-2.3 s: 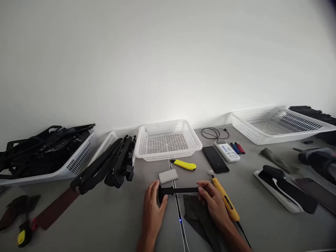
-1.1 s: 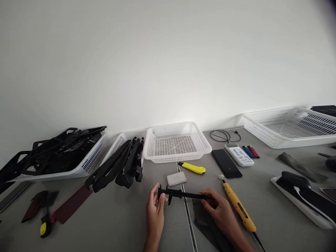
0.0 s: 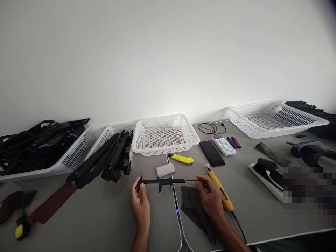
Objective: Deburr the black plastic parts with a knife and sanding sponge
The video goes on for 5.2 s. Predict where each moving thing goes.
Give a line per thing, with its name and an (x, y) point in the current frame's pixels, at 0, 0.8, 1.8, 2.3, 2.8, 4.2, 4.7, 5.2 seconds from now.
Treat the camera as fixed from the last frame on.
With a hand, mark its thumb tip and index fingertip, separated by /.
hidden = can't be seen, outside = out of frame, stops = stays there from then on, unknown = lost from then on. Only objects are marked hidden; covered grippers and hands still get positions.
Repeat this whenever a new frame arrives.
black caliper: (164, 181) (168, 186) (164, 187) (163, 187) (164, 185) (166, 185) (171, 180) (170, 159)
long black plastic part: hidden hidden hidden hidden hidden (69, 153) (116, 154) (142, 156)
left hand: (141, 184)/(139, 178) (149, 186)/(147, 177) (149, 185)/(155, 184) (148, 185)/(154, 184) (153, 186)/(154, 179) (35, 193)/(48, 190) (125, 183)/(131, 171) (138, 172)/(153, 167)
right hand: (197, 180)/(195, 177) (194, 183)/(194, 179) (162, 182)/(163, 188) (161, 186)/(162, 189) (172, 188)/(161, 184) (167, 187)/(164, 184) (171, 183)/(169, 174) (174, 165)/(171, 158)

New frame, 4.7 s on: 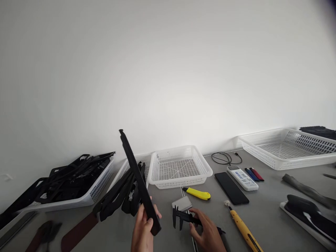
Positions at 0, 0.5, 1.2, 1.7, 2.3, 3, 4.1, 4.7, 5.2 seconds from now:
black caliper: (190, 218) (186, 190) (183, 197) (182, 200) (178, 201) (179, 199) (179, 200) (180, 200) (194, 186)
long black plastic part: (140, 182) (161, 185) (172, 185) (171, 185) (169, 186) (171, 185) (171, 186) (172, 187) (179, 187)
left hand: (147, 211)/(151, 201) (157, 201)/(171, 198) (165, 205)/(180, 215) (163, 204)/(179, 207) (160, 203)/(177, 207) (162, 202)/(176, 216) (161, 203)/(176, 210) (163, 203)/(178, 215) (176, 206)/(183, 197)
right hand: (191, 223)/(187, 210) (191, 198)/(187, 189) (189, 201)/(184, 195) (189, 204)/(183, 198) (187, 205)/(179, 198) (186, 204)/(184, 198) (186, 204)/(185, 200) (187, 204)/(187, 201) (201, 193)/(203, 192)

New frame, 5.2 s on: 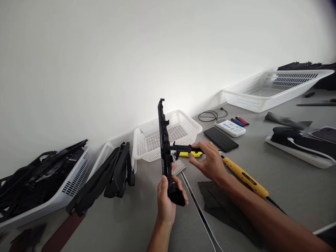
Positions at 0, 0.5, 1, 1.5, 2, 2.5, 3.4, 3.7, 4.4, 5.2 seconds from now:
black caliper: (182, 148) (186, 146) (187, 146) (185, 145) (184, 147) (187, 145) (187, 146) (186, 146) (185, 146) (176, 163)
long black plastic part: (166, 154) (173, 155) (175, 157) (174, 155) (172, 159) (173, 158) (174, 159) (175, 159) (173, 159) (168, 185)
left hand: (165, 174)/(173, 163) (170, 175)/(179, 165) (170, 175)/(181, 165) (169, 176)/(179, 164) (173, 177)/(179, 163) (175, 178)/(180, 164) (177, 180)/(181, 165) (178, 181)/(181, 165) (174, 179)/(181, 166) (155, 171)/(171, 169)
right hand: (191, 152)/(192, 151) (196, 151)/(198, 150) (197, 150)/(198, 148) (193, 150)/(194, 149) (190, 151)/(190, 148) (192, 148)/(195, 147) (194, 150)/(195, 149) (193, 150)/(193, 148) (189, 150)/(191, 147) (184, 169)/(185, 165)

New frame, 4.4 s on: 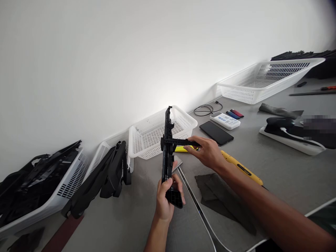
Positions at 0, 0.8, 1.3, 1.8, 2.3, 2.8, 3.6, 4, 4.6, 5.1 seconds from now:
black caliper: (180, 142) (172, 159) (175, 153) (175, 153) (175, 154) (173, 165) (175, 153) (176, 154) (176, 154) (175, 161)
long black plastic part: (168, 155) (164, 182) (167, 182) (166, 183) (166, 184) (164, 187) (169, 197) (169, 198) (169, 198) (168, 203)
left hand: (170, 176)/(176, 163) (150, 169)/(166, 166) (161, 168)/(166, 162) (160, 168)/(167, 164) (160, 168)/(168, 165) (155, 169)/(163, 162) (167, 170)/(169, 174) (165, 170)/(169, 176) (165, 169)/(171, 181) (164, 171)/(172, 170)
right hand: (185, 146)/(187, 143) (180, 164)/(180, 161) (183, 157)/(185, 155) (181, 157)/(182, 155) (181, 157)/(184, 156) (179, 165)/(181, 163) (182, 157)/(183, 154) (181, 157)/(183, 154) (179, 157)/(182, 154) (178, 164)/(180, 159)

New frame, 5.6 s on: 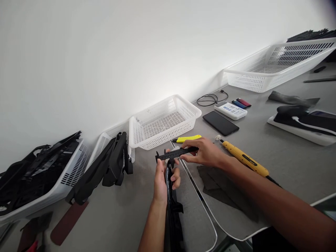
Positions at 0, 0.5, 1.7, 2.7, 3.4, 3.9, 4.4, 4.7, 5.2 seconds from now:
black caliper: (176, 153) (174, 155) (179, 165) hidden (177, 166) stops
long black plastic part: (173, 210) (177, 212) (172, 205) (177, 152) (147, 146) (146, 145) (149, 143) (149, 143) (150, 140)
yellow utility knife: (187, 139) (187, 139) (187, 139) (187, 139) (180, 143) (177, 156) (178, 152) stops
left hand: (161, 158)/(173, 155) (147, 161)/(164, 149) (148, 158)/(154, 157) (167, 164)/(177, 156) (141, 160)/(156, 152) (134, 163)/(154, 155) (136, 162)/(154, 152) (137, 161)/(155, 152) (151, 156)/(161, 158)
right hand: (180, 156)/(182, 152) (180, 159)/(180, 153) (180, 167)/(182, 160) (178, 148)/(176, 146) (185, 144)/(186, 149) (176, 160)/(191, 155) (176, 155)/(191, 152) stops

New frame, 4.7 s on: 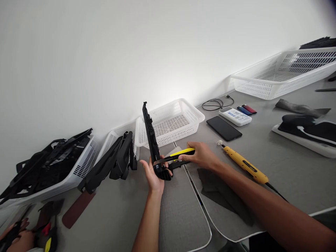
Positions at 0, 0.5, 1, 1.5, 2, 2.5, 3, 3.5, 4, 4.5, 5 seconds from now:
long black plastic part: (153, 143) (155, 140) (151, 142) (151, 144) (155, 141) (155, 143) (157, 142) (157, 140) (156, 144) (153, 152) (161, 151)
yellow utility knife: (180, 153) (180, 152) (180, 156) (181, 154) (181, 153) (181, 151) (179, 157) (181, 147) (182, 145) (181, 149) (183, 144)
left hand: (141, 159)/(158, 152) (154, 155)/(164, 157) (135, 160)/(154, 163) (137, 160)/(156, 159) (144, 158)/(164, 159) (149, 156)/(160, 163) (141, 159)/(161, 160) (152, 155)/(162, 157) (156, 156)/(161, 158) (156, 158)/(162, 163) (164, 159)/(170, 160)
right hand: (177, 156)/(192, 154) (178, 154)/(192, 154) (178, 158)/(193, 156) (179, 157)/(192, 155) (178, 156)/(190, 158) (179, 150)/(189, 155) (176, 159)/(190, 160) (180, 148)/(193, 152) (181, 146)/(190, 150) (181, 150)/(190, 153) (184, 142)/(194, 149)

